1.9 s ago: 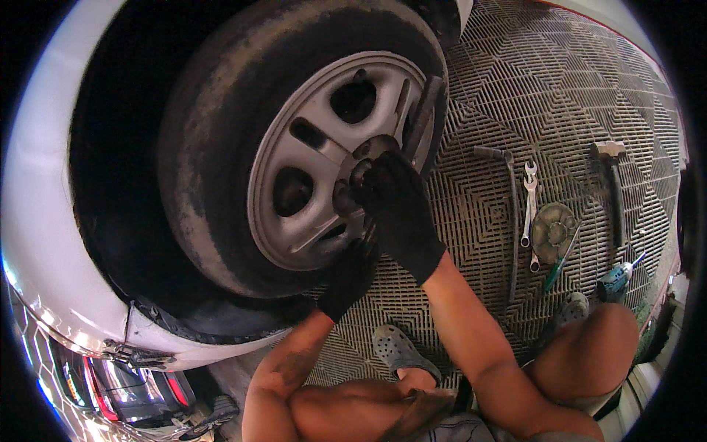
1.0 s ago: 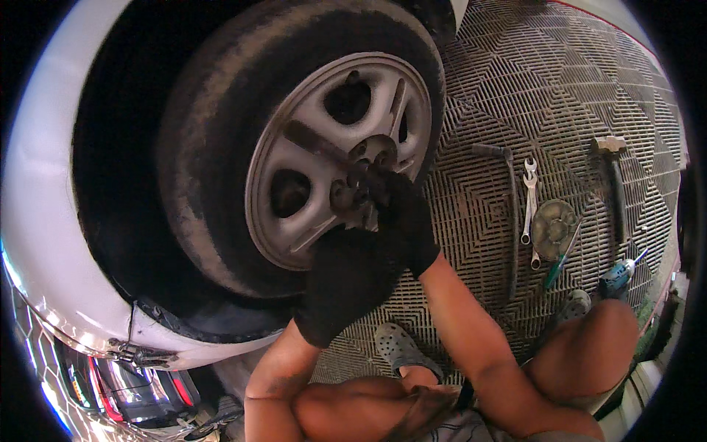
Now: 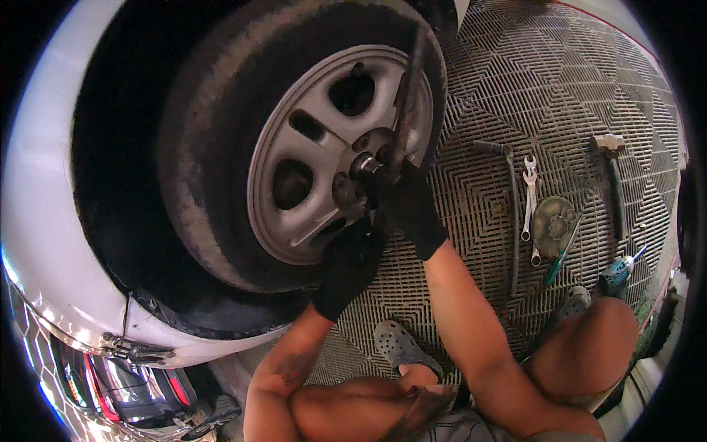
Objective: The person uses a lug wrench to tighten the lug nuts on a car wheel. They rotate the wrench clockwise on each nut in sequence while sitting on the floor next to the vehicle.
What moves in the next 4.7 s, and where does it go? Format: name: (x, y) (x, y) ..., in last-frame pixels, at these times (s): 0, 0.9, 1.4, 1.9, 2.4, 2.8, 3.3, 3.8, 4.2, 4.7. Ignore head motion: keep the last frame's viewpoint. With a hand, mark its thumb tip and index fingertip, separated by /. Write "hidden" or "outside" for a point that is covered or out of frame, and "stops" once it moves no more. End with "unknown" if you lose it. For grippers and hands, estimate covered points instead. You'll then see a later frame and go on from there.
sliding T-handle socket wrench with pipe extension: (394, 168) (461, 208) (440, 216) stops
left hand: (380, 240)/(379, 223) (438, 297)/(433, 282) (452, 364)/(458, 334) (438, 358)/(446, 320) (432, 357)/(440, 319) (433, 358)/(440, 315) (429, 364)/(437, 322) (429, 368)/(436, 322) (435, 368)/(444, 324) (432, 371)/(443, 327)
right hand: (367, 173)/(372, 163) (403, 230)/(400, 221) (358, 177)/(360, 174) (365, 169)/(361, 168) (354, 173)/(356, 170) (364, 168)/(356, 171) (352, 179)/(354, 174) (351, 174)/(354, 176) (364, 179)/(360, 177) (360, 172)/(358, 164)

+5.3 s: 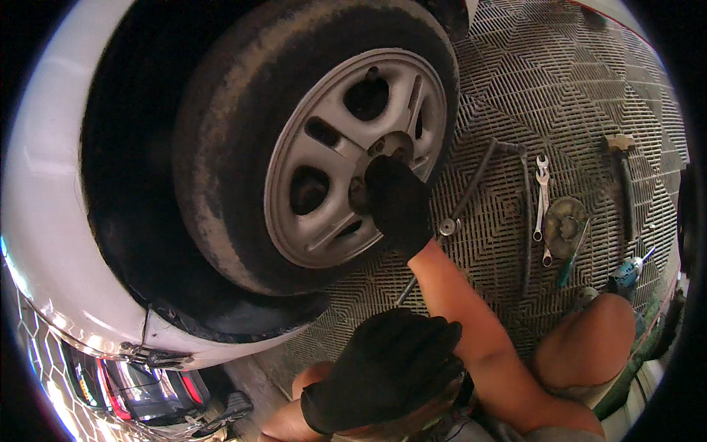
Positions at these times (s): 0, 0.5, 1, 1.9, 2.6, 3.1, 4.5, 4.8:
left hand: (444, 373)/(454, 330) (449, 350)/(456, 301) (461, 347)/(473, 306) (462, 387)/(481, 362) (478, 358)/(485, 312) (226, 181)/(198, 167) (222, 181)/(208, 169) (221, 180)/(202, 166)
right hand: (375, 180)/(375, 174) (381, 150)/(374, 140) (381, 173)/(375, 163) (383, 176)/(387, 171) (378, 179)/(383, 167) (369, 171)/(377, 168) (374, 175)/(388, 161) (371, 183)/(378, 171)

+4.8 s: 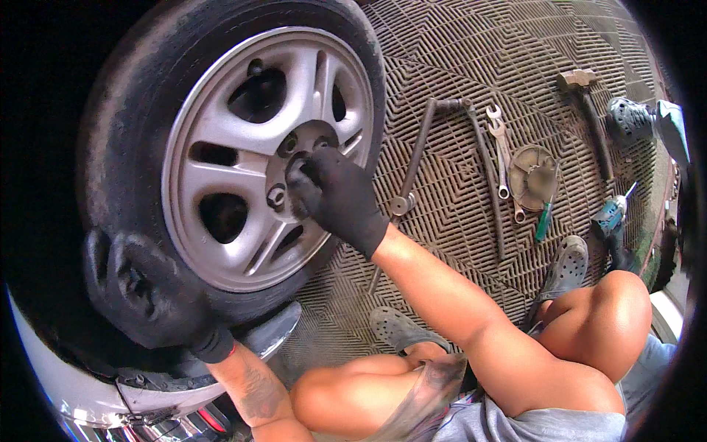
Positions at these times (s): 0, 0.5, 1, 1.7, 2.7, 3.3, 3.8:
right hand: (301, 180)/(305, 166) (293, 184)/(299, 168) (300, 180)/(310, 166) (296, 183)/(306, 162) (295, 181)/(307, 165) (303, 183)/(308, 157) (308, 167)/(317, 157)

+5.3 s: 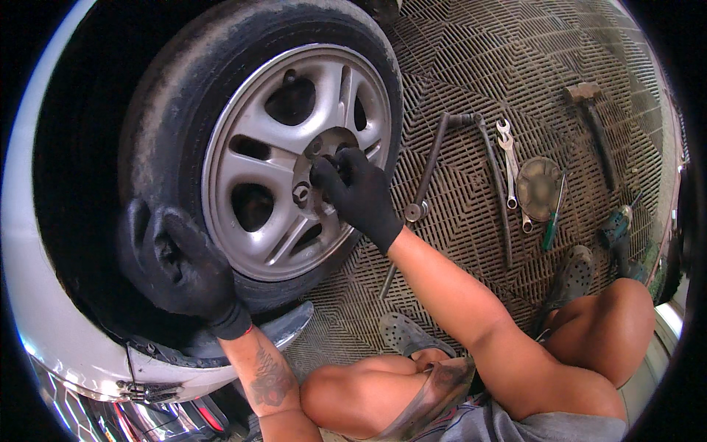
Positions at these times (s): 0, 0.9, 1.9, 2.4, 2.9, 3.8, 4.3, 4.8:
L-shaped lug wrench: (498, 178) (474, 121) (392, 225) (320, 281) (311, 249) (285, 238) (263, 236) (286, 230)
dark axle nut: (336, 166) (491, 125) (498, 124) (498, 124) (498, 124) (498, 124) (498, 124) hidden
left hand: (166, 213)/(154, 205) (162, 217)/(145, 208) (386, 265)/(384, 243) (276, 347)/(265, 327) (241, 336)/(232, 311) (200, 332)/(175, 305) (161, 335)/(146, 308) (181, 319)/(158, 294)
right hand: (319, 174)/(332, 161) (485, 123)/(494, 116) (376, 117)/(374, 118) (327, 154)/(333, 155) (321, 171)/(308, 159) (324, 159)/(311, 157) (361, 124)/(352, 120) (464, 105)/(455, 100)

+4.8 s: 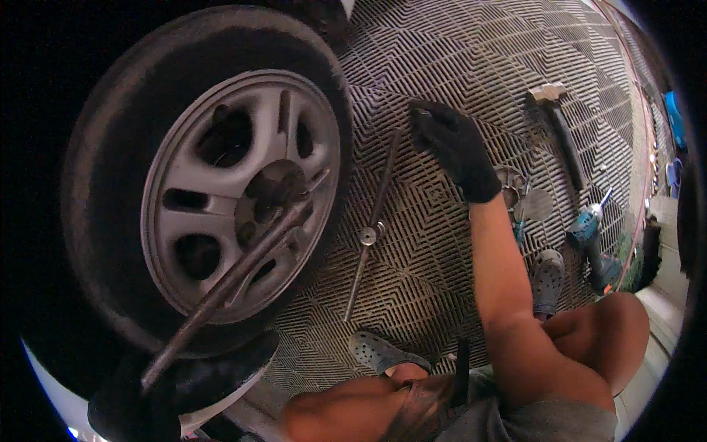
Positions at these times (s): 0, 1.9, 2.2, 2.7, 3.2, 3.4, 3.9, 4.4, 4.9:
L-shaped lug wrench: (237, 274) (233, 283) (249, 298) (293, 283) (298, 283) (295, 275) (319, 298) (334, 296) (254, 382)
dark axle nut: hidden (459, 127) (473, 116) stops
left hand: (152, 376)/(127, 353) (164, 385)/(144, 358) (199, 413)/(191, 388) (271, 389)/(267, 365) (270, 401)/(269, 378) (276, 397)/(271, 378) (305, 401)/(305, 383) (354, 346)/(355, 347) outside
right hand: (418, 121)/(409, 114) (465, 118)/(451, 112) (336, 253)/(318, 258) (224, 337)/(249, 340) (248, 328)/(280, 325) (230, 324)/(269, 322) (270, 345)/(295, 336) (283, 206)/(278, 184) (293, 239)/(285, 258)

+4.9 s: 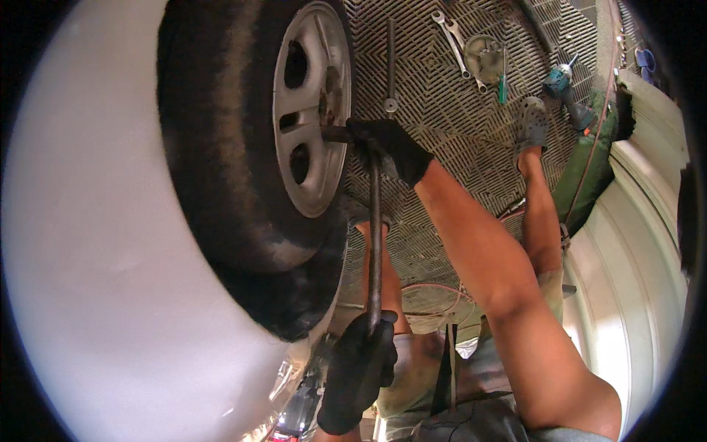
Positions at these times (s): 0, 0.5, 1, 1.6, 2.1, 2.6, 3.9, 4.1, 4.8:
L-shaped lug wrench: (376, 232) (365, 236) (369, 225) (364, 193) (362, 198) (369, 197) (367, 178) (368, 168) (368, 172)
left hand: (387, 322)/(390, 326) (377, 324)/(375, 315) (386, 293)/(381, 290) (380, 275)/(374, 266) (380, 248)/(370, 248) (380, 201)/(376, 197) (382, 265)/(371, 241) (374, 254)/(358, 234) (386, 264)/(371, 243)
right hand: (348, 121)/(345, 139) (324, 129)/(334, 142) (332, 155)/(352, 139) (359, 233)/(364, 227) (346, 188)/(349, 166) (318, 146)/(313, 129) (337, 227)/(355, 215) (346, 224)/(359, 216) (341, 219)/(356, 207)

